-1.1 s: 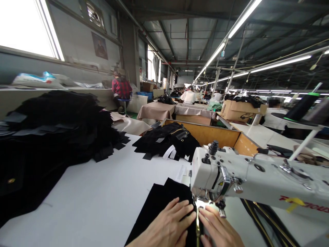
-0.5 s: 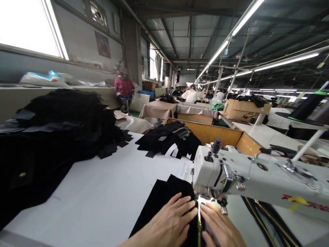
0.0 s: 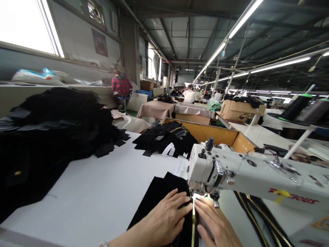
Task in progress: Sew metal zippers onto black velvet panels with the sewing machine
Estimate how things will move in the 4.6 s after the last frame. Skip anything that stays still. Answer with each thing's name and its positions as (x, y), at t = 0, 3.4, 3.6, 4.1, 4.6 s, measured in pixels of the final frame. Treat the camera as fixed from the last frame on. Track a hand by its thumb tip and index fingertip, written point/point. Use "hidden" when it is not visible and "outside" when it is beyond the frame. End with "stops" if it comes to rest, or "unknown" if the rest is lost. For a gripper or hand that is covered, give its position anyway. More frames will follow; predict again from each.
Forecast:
black velvet panel: (162, 202) hidden (165, 195) (168, 184) (169, 184)
gold metal zipper with black tape: (194, 220) (195, 215) (195, 210) (195, 205) (195, 204)
right hand: (203, 223)/(193, 206) (205, 227)/(190, 216) (206, 221)/(191, 207) (209, 223)/(193, 215) (208, 224)/(193, 221)

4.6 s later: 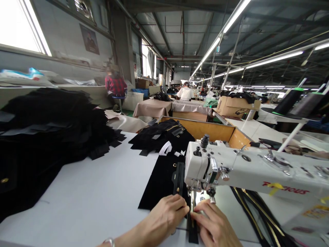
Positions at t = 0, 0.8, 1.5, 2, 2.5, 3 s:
black velvet panel: (165, 184) (167, 175) (167, 175) (167, 175) (168, 174) (153, 203)
gold metal zipper with black tape: (192, 202) (190, 193) (191, 193) (190, 192) (191, 191) (185, 195)
left hand: (187, 213)/(188, 219) (186, 205)/(193, 202) (186, 204)/(193, 201) (185, 203)/(192, 201) (181, 196)/(188, 187) (177, 218)/(178, 220)
right hand: (205, 221)/(190, 219) (202, 215)/(190, 198) (202, 215)/(190, 200) (202, 214)/(191, 199) (202, 215)/(191, 198) (199, 227)/(197, 232)

